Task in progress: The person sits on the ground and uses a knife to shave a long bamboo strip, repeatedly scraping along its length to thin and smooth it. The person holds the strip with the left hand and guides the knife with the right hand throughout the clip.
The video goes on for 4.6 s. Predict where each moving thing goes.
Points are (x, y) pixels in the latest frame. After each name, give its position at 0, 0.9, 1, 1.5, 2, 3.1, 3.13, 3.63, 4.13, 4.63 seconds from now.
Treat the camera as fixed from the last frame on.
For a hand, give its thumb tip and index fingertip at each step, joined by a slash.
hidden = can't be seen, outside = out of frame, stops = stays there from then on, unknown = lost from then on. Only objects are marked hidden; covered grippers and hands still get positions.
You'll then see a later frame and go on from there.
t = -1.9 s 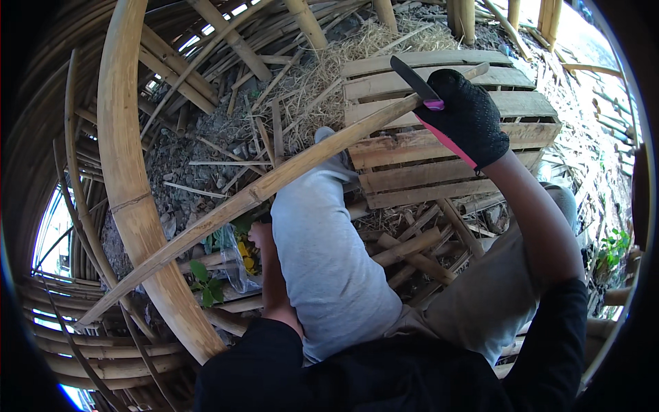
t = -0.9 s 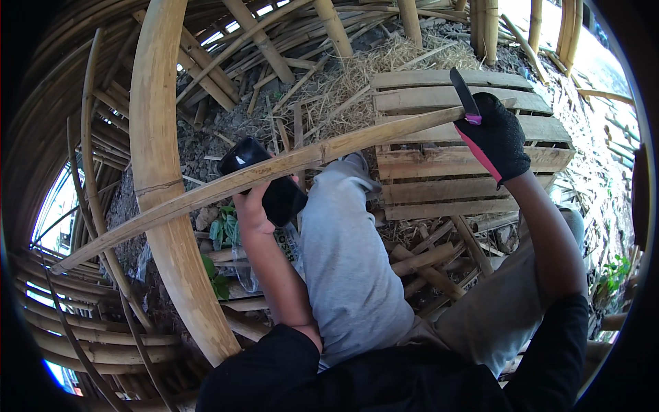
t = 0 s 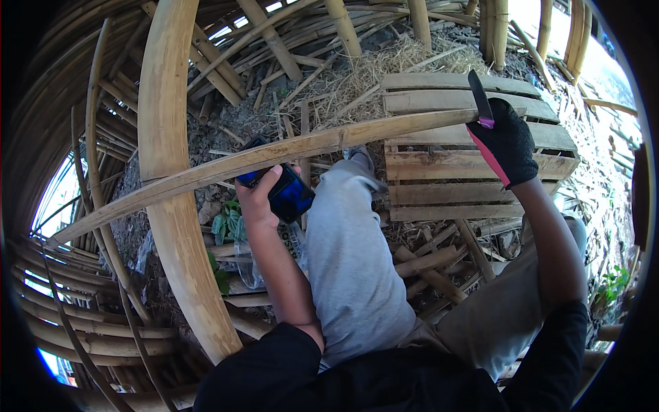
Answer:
long bamboo strip: (293, 148) (293, 155) (293, 156) (294, 156) (296, 161) (300, 182) (302, 181) (327, 164) (394, 130) (412, 199)
pink-handled knife: (482, 104) (481, 106) (481, 107) (480, 107) (479, 108) (477, 109) (479, 109) (492, 103) (507, 106) (494, 116)
black smartphone: (275, 181) (273, 180) (273, 180) (272, 180) (256, 190) (282, 226) (283, 225) hidden hidden hidden
left hand: (276, 167)/(271, 152) (238, 166)/(264, 149) (238, 166)/(263, 148) (236, 167)/(267, 149) (242, 170)/(248, 168) (290, 222)/(286, 227) (290, 221)/(286, 225) (308, 190)/(301, 165) (378, 225)/(380, 113) (334, 239)/(346, 249)
right hand: (470, 123)/(484, 111) (469, 126)/(482, 113) (470, 125)/(482, 112) (468, 126)/(482, 112) (469, 127)/(482, 113) (471, 130)/(480, 112) (472, 130)/(481, 113) (486, 125)/(495, 117) (501, 137)/(509, 128) (494, 162)/(493, 141)

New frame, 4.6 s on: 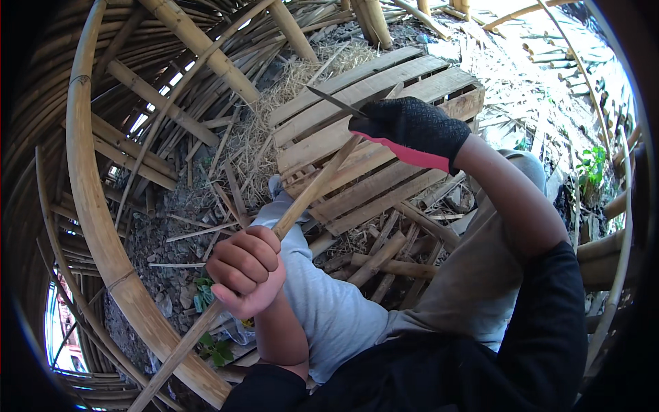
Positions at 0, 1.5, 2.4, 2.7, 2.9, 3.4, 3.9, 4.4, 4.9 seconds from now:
long bamboo strip: (280, 229) (296, 239) (297, 244) (298, 245) (291, 241) (297, 245) (284, 240) (301, 252) (293, 242)
pink-handled knife: (348, 109) (359, 144) (329, 214) (331, 201) (341, 162) (341, 164) (338, 155) (316, 215) (327, 165)
left hand: (206, 287)/(246, 288) (269, 326)/(287, 302) (289, 324)/(283, 302) (294, 320)/(286, 301) (278, 318)/(278, 301) (284, 321)/(279, 304) (261, 306)/(263, 299) (295, 324)/(280, 305) (279, 317)/(271, 303)
right hand: (367, 149)/(359, 131) (355, 151)/(374, 168) (339, 173)/(367, 180) (339, 170)/(369, 179) (348, 151)/(382, 169) (348, 143)/(381, 160) (353, 172)/(363, 168) (352, 202)/(340, 199) (353, 178)/(338, 176)

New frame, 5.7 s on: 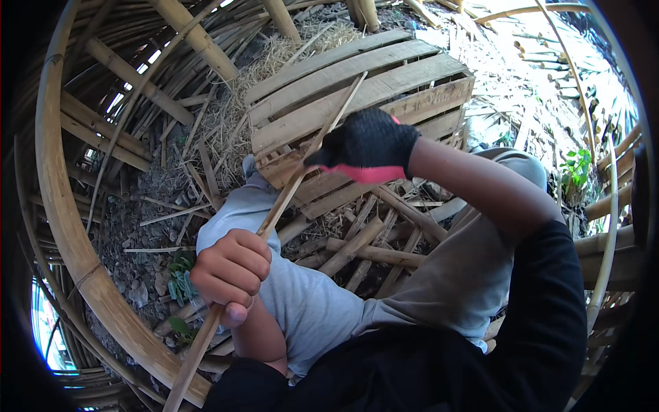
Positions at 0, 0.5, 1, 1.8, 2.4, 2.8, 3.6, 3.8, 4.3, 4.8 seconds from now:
long bamboo strip: (264, 233) (244, 226) (265, 230) (257, 231) (254, 231) (260, 230) (248, 248) (264, 243) (272, 247) (265, 246)
pink-handled knife: (299, 165) (293, 150) (323, 129) (306, 153) (315, 133) (320, 131) (339, 90) (285, 190) (311, 163) (310, 149)
left hand: (240, 311)/(236, 295) (213, 296)/(223, 289) (239, 308)/(238, 295) (238, 309)/(236, 296) (234, 313)/(237, 295) (233, 312)/(235, 293) (210, 339)/(228, 321) (246, 344)/(243, 318) (273, 343)/(247, 314) (261, 343)/(243, 314)
right hand: (326, 158)/(323, 153) (328, 156)/(314, 152) (335, 139)/(334, 136) (338, 136)/(340, 131) (343, 123)/(364, 117) (346, 120)/(360, 118) (355, 97)/(353, 97) (324, 186)/(312, 179) (336, 172)/(342, 162) (335, 155)/(340, 149)

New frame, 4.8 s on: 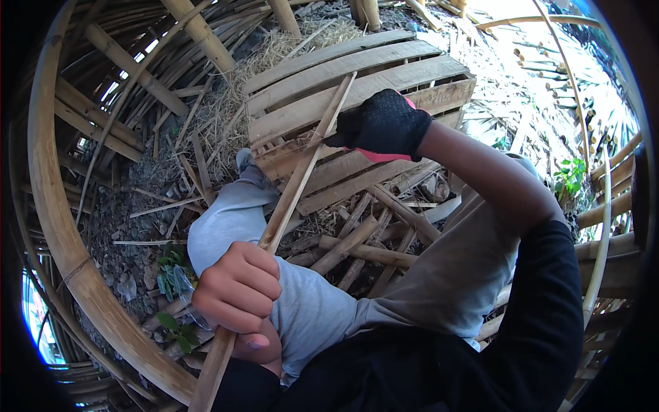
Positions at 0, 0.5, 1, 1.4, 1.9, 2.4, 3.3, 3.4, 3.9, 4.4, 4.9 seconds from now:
long bamboo strip: (269, 243) (263, 242) (253, 245) (255, 240) (259, 237) (259, 249) (237, 270) (233, 266) (230, 264) (229, 261) (225, 260)
pink-handled knife: (314, 145) (322, 133) (322, 136) (349, 93) (360, 83) (363, 81) (387, 68) (386, 65) (366, 73) (376, 70) (331, 85)
left hand: (263, 345)/(242, 313) (252, 345)/(237, 312) (248, 344)/(230, 311) (242, 338)/(232, 309) (246, 337)/(234, 307) (242, 352)/(231, 321) (193, 383)/(215, 354) (199, 379)/(218, 351) (201, 375)/(220, 346) (196, 371)/(216, 345) (182, 365)/(209, 343)
right hand: (340, 153)/(344, 147) (353, 134)/(341, 131) (352, 121)/(352, 119) (369, 94)/(372, 91) (370, 88)/(382, 86) (375, 85)/(387, 81) (393, 68)/(400, 64) (393, 69)/(397, 65) (379, 77)/(383, 76) (390, 61)/(393, 62) (349, 93)/(350, 88)

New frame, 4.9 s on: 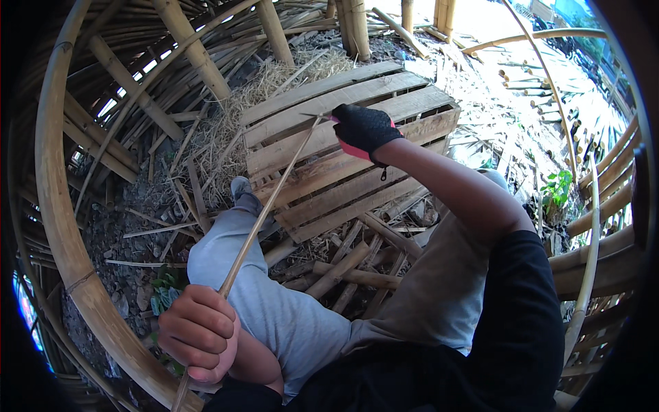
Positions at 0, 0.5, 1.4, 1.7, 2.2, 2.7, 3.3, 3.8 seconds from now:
long bamboo strip: (230, 279) (229, 281) (256, 253) (267, 254) (258, 251) (258, 250) (262, 253) (269, 254)
pink-handled knife: (321, 116) (301, 138) (251, 199) (290, 162) (291, 153) (298, 149) (287, 181) (307, 163)
left hand: (191, 375)/(214, 358) (196, 376)/(215, 358) (234, 332)/(242, 317) (264, 342)/(255, 321) (247, 333)/(245, 318) (252, 334)/(247, 317) (264, 341)/(249, 317) (280, 345)/(258, 318)
right hand: (338, 123)/(339, 119) (417, 77)/(420, 76) (295, 203)/(296, 190) (321, 168)/(320, 160) (317, 165)/(317, 157) (321, 161)/(320, 155) (315, 182)/(305, 180) (313, 180)/(321, 171)

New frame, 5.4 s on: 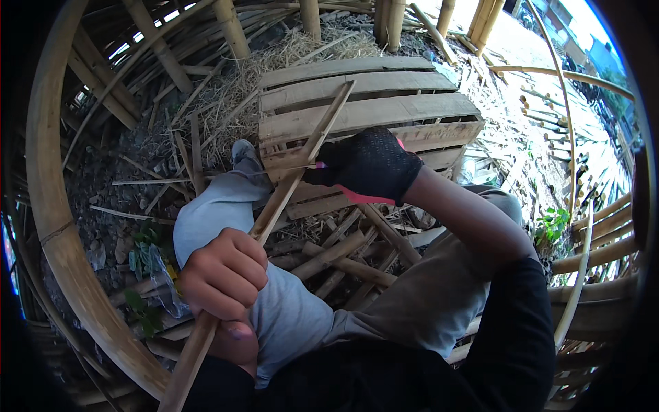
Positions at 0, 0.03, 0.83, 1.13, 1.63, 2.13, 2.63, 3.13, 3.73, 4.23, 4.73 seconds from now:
long bamboo strip: (258, 235) (262, 236) (261, 225) (259, 232) (238, 240) (250, 240) (260, 243) (243, 232) (241, 220) (251, 228) (266, 222)
pink-handled knife: (302, 168) (308, 165) (347, 110) (357, 101) (339, 118) (310, 145) (327, 123) (348, 99) (341, 111) (302, 164) (306, 165)
left hand: (262, 336)/(237, 301) (258, 343)/(232, 304) (259, 328)/(236, 293) (260, 337)/(231, 303) (232, 346)/(213, 310) (244, 343)/(221, 310) (259, 341)/(229, 312) (209, 317)/(218, 304) (177, 281)/(207, 290) (207, 304)/(217, 294) (244, 311)/(232, 293)
right hand: (335, 153)/(324, 147) (332, 156)/(320, 152) (355, 121)/(366, 115) (365, 108)/(376, 108) (347, 124)/(360, 119) (341, 147)/(331, 143) (345, 129)/(339, 125) (364, 113)/(368, 113) (353, 127)/(345, 120) (320, 173)/(311, 155) (330, 182)/(323, 166)

